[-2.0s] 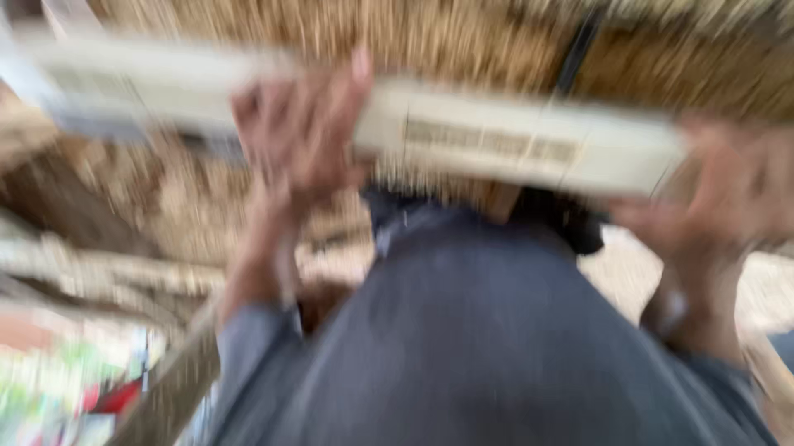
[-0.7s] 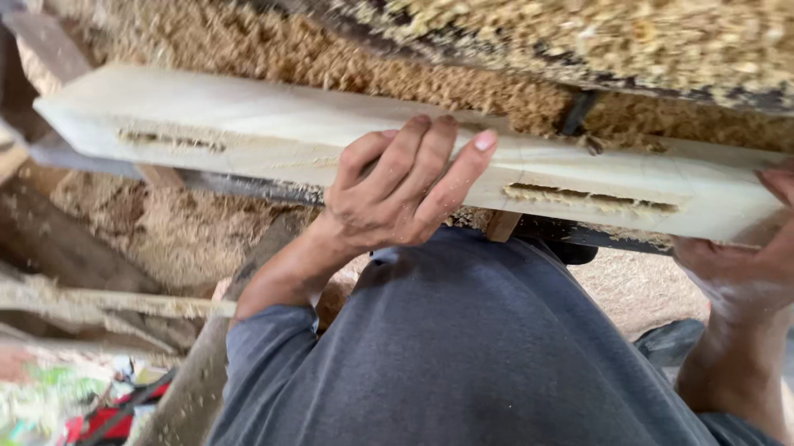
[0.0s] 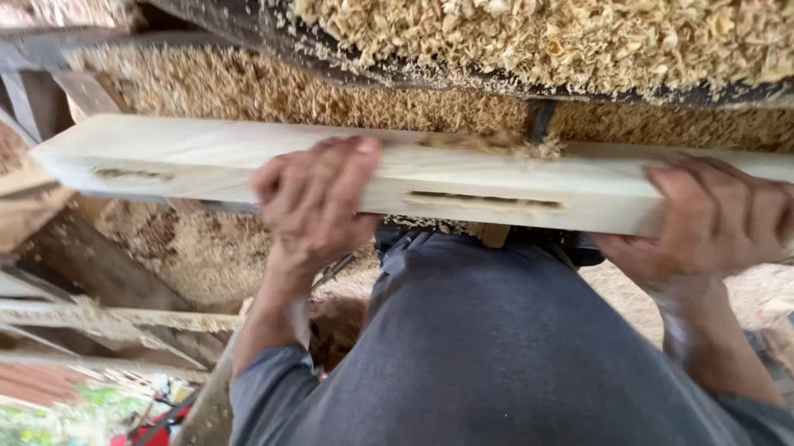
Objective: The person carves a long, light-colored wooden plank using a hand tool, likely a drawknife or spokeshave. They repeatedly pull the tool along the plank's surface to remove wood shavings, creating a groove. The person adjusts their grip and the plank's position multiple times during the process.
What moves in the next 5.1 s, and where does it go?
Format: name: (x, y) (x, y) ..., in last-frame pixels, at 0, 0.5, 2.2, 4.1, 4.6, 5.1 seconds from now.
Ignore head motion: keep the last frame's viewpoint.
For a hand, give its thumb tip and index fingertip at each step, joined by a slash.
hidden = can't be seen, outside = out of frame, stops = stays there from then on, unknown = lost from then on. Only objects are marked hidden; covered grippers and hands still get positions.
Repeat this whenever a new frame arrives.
long light-colored wooden plank: (416, 177) (444, 166) (502, 163) (472, 174) (389, 154) (426, 168)
left hand: (380, 169)/(372, 136) (413, 157)/(444, 132) (477, 169)/(497, 154) (481, 258)/(452, 161) (427, 245)/(358, 129) (451, 235)/(407, 139)
right hand: (608, 217)/(678, 181) (627, 199)/(689, 160) (674, 226)/(764, 163) (638, 210)/(761, 146) (563, 167)/(633, 97) (562, 202)/(640, 142)

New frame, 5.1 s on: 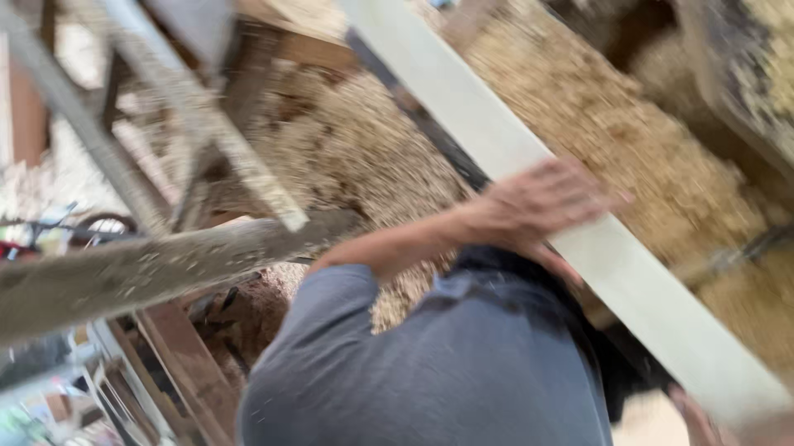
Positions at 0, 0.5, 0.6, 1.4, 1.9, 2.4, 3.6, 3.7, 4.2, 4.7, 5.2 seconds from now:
long light-colored wooden plank: (583, 235) (565, 250) (564, 243) (568, 236) (595, 247) (596, 248) (568, 232) (567, 228) (576, 234) (575, 234) (580, 228)
left hand: (583, 288)/(635, 195) (557, 287)/(597, 199) (554, 278)/(592, 188) (559, 288)/(612, 206) (593, 285)/(648, 213) (601, 278)/(652, 211) (559, 281)/(617, 194) (558, 269)/(609, 176) (568, 259)/(608, 181) (572, 258)/(606, 180) (577, 246)/(614, 166)
right hand: (643, 349)/(756, 345) (644, 391)/(760, 406) (641, 388)/(756, 404) (634, 366)/(731, 369) (742, 412)/(784, 405) (753, 413)/outside (750, 409)/(777, 413) (752, 420)/(779, 418) (778, 435)/(793, 427) (783, 436)/outside outside

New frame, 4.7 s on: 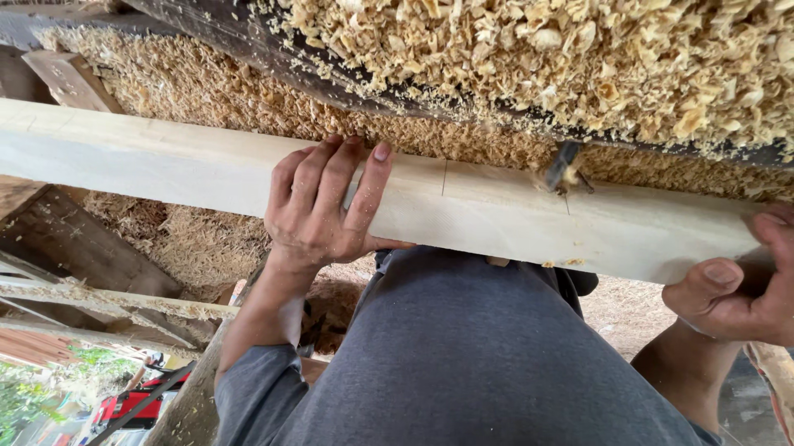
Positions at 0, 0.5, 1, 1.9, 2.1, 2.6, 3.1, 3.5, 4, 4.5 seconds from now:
long light-colored wooden plank: (416, 201) (418, 185) (423, 205) (428, 193) (430, 180) (435, 205) (435, 206) (434, 186) (444, 207) (449, 209)
left hand: (421, 241)/(385, 146) (421, 219)/(376, 130) (422, 246)/(391, 156) (424, 233)/(389, 146) (424, 222)/(386, 136) (428, 245)/(405, 159) (438, 244)/(405, 161) (436, 225)/(396, 140) (439, 246)/(411, 166) (448, 250)/(416, 165)
right hand: (728, 254)/(760, 213) (745, 232)/(774, 194) (753, 250)/(780, 212) (769, 244)/(775, 210) (773, 229)/(779, 196) (768, 251)/(771, 217) (779, 252)/(767, 230) (789, 220)/(770, 217) (776, 261)/(785, 224) outside

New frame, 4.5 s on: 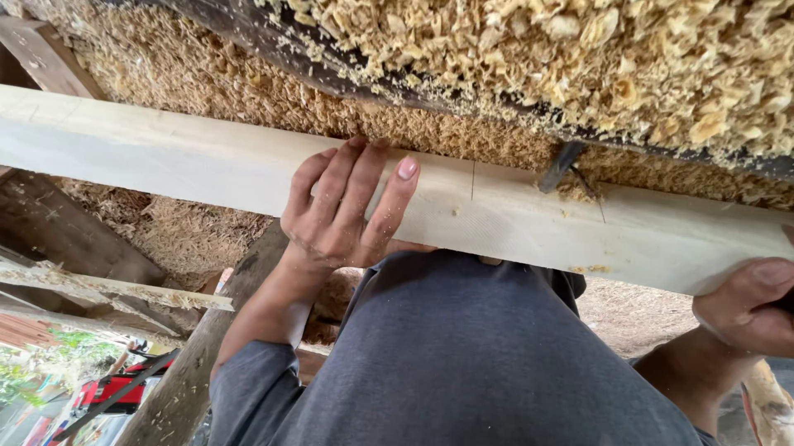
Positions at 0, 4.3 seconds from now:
long light-colored wooden plank: (443, 204) (475, 212)
left hand: (441, 247)/(411, 159) (469, 251)/(449, 168)

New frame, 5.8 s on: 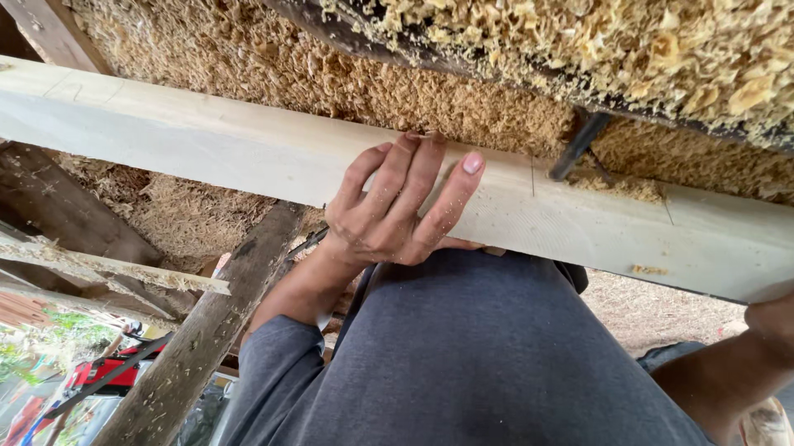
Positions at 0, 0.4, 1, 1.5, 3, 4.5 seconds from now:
long light-colored wooden plank: (494, 201) (498, 193) (468, 204) (474, 197) (455, 175) (450, 148)
left hand: (478, 241)/(474, 156) (479, 229)/(476, 146) (467, 239)/(440, 142) (434, 231)/(407, 134) (428, 215)/(390, 118) (438, 200)/(383, 99)

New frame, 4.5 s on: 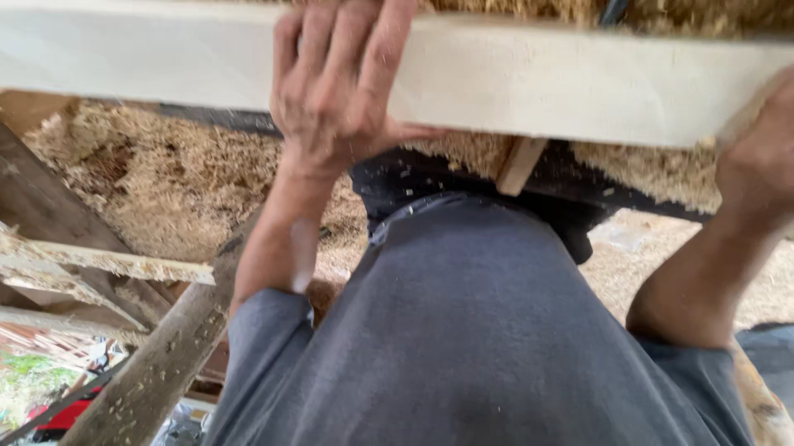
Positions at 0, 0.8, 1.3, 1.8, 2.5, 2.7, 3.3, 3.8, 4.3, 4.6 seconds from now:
long light-colored wooden plank: (459, 77) (467, 96) (429, 87) (408, 103) (405, 94) (404, 77) (416, 79) (467, 107) (370, 85) (356, 69)
left hand: (450, 128)/outside (449, 137)/(410, 2) (427, 128)/outside (404, 126)/outside (398, 125)/outside (397, 126)/outside (409, 126)/outside (452, 142)/(422, 9) (376, 132)/(315, 11) (366, 125)/(303, 1)
right hand: outside/(761, 95) outside/(783, 98) (770, 86)/(755, 75) outside/(774, 38) (750, 81)/(747, 80) (743, 91)/(749, 81) (754, 99)/(745, 91) outside/(791, 98) (701, 105)/(715, 106) (697, 97)/(703, 93)

